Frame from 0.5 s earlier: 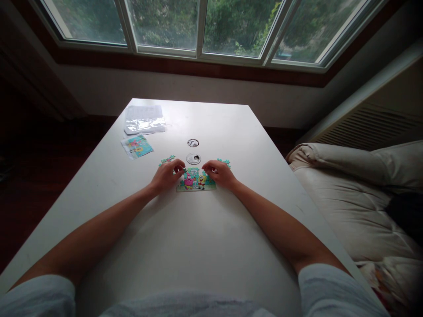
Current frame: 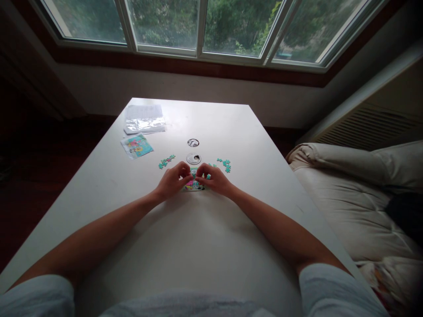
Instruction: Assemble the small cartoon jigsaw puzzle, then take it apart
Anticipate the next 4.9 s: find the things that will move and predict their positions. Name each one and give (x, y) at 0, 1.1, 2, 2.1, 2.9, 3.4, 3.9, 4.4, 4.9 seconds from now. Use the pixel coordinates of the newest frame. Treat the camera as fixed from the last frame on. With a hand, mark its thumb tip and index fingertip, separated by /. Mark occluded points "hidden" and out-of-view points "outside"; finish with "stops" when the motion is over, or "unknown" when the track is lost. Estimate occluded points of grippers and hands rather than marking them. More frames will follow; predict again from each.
small teal jigsaw piece: (193, 174) (202, 170) (201, 174) (201, 174) (204, 172) (205, 170) (209, 165) hidden hidden
left hand: (193, 177)/(188, 175) (195, 188)/(200, 187) (196, 192)/(202, 190) (196, 192)/(202, 190) (196, 193)/(202, 190) (197, 193)/(202, 190) (195, 189)/(200, 186) (178, 168)/(175, 155) (180, 170)/(178, 156)
right hand: (195, 179)/(198, 177) (202, 168)/(204, 166) (201, 174)/(203, 174) (201, 174)/(204, 174) (203, 173)/(204, 173) (205, 171)/(206, 172) (220, 161)/(218, 157) (208, 169)/(202, 164) (211, 156)/(205, 154)

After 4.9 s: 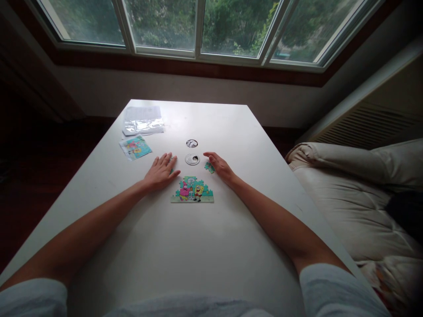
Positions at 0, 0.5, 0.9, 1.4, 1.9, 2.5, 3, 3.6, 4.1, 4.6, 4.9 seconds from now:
small teal jigsaw piece: hidden hidden hidden (178, 161) (178, 162) (178, 161) (180, 162) (184, 175) (182, 176) stops
left hand: (179, 171)/(177, 157) (186, 167)/(191, 155) (180, 147)/(186, 141) (177, 162)/(178, 161) (178, 165)/(179, 162) (177, 161)/(180, 160) (179, 163)/(179, 165) (183, 175)/(183, 176) (181, 178)/(181, 179) stops
right hand: (210, 157)/(204, 155) (213, 148)/(201, 152) (219, 144)/(204, 148) (207, 166)/(208, 169) (207, 166)/(207, 168) (204, 168)/(204, 170) (194, 185)/(192, 180) (199, 183)/(197, 176) stops

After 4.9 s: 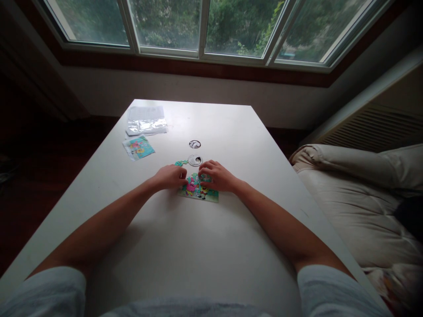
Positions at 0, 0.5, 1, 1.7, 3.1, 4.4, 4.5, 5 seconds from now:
left hand: (186, 181)/(183, 181) (186, 184)/(183, 183) (180, 164)/(179, 164) (180, 165)/(182, 164) (175, 168)/(175, 166) (177, 162)/(181, 161) (179, 165)/(183, 163) (182, 168)/(183, 168)
right hand: (202, 184)/(200, 178) (201, 184)/(199, 179) (210, 176)/(206, 165) (216, 169)/(212, 162) (220, 166)/(216, 164) stops

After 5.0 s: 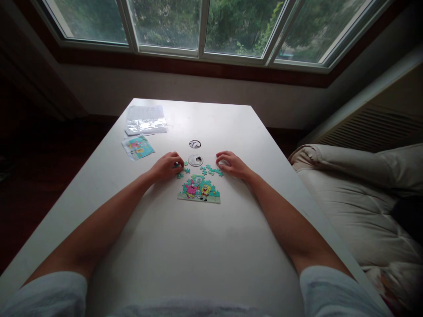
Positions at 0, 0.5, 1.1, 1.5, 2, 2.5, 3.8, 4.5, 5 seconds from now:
small teal jigsaw piece: (177, 165) (182, 167) (198, 171) (202, 165) (205, 171) (202, 178) hidden hidden hidden
left hand: (182, 169)/(183, 168) (184, 168)/(183, 168) (198, 173)/(194, 168) (194, 174)/(194, 173) (194, 183)/(201, 182) (193, 184)/(198, 184) (179, 161)/(183, 163) (178, 170)/(180, 166) (179, 171)/(180, 166)
right hand: (220, 166)/(217, 164) (219, 166)/(216, 165) (200, 172)/(202, 171) (205, 168)/(201, 165) (206, 171)/(206, 170) (203, 177)/(202, 178) (209, 167)/(207, 168) (210, 168)/(207, 169) (218, 163)/(214, 162)

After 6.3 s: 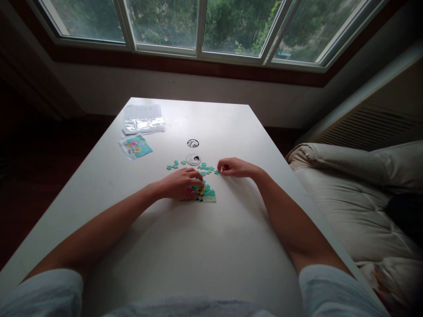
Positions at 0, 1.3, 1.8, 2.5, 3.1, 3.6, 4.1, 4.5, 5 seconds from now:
partly assembled cartoon jigsaw puzzle: (196, 191) (189, 186) (189, 187) (188, 186) stops
small teal jigsaw piece: (216, 173) (205, 179) (203, 184) (204, 186) hidden hidden hidden hidden hidden
left hand: (197, 195)/(204, 190) (194, 212)/(200, 200) stops
right hand: (222, 173)/(220, 173) (207, 181)/(203, 177) (206, 185)/(204, 185) (208, 173)/(207, 174) (216, 167)/(211, 166) (213, 167)/(210, 166) (212, 167)/(208, 166) (210, 167)/(210, 165) (210, 171)/(208, 168)

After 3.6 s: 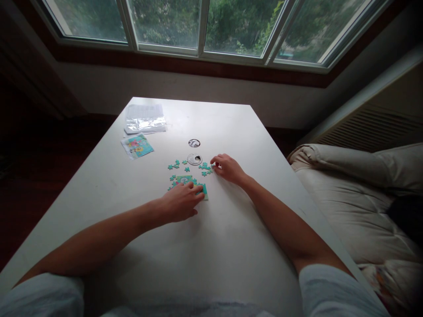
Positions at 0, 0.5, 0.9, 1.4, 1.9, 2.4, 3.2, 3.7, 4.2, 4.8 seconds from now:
small teal jigsaw piece: (210, 171) (210, 169) (211, 168) (210, 168) (204, 170) (200, 182) (200, 182) (201, 185) hidden hidden
right hand: (214, 166)/(211, 166) (213, 167)/(209, 166) (211, 166)/(211, 165) (211, 171)/(209, 168) (206, 173)/(202, 169) (203, 183)/(201, 182) (201, 182)/(200, 180) (213, 163)/(212, 163) (214, 165)/(213, 165) (213, 166)/(212, 164)

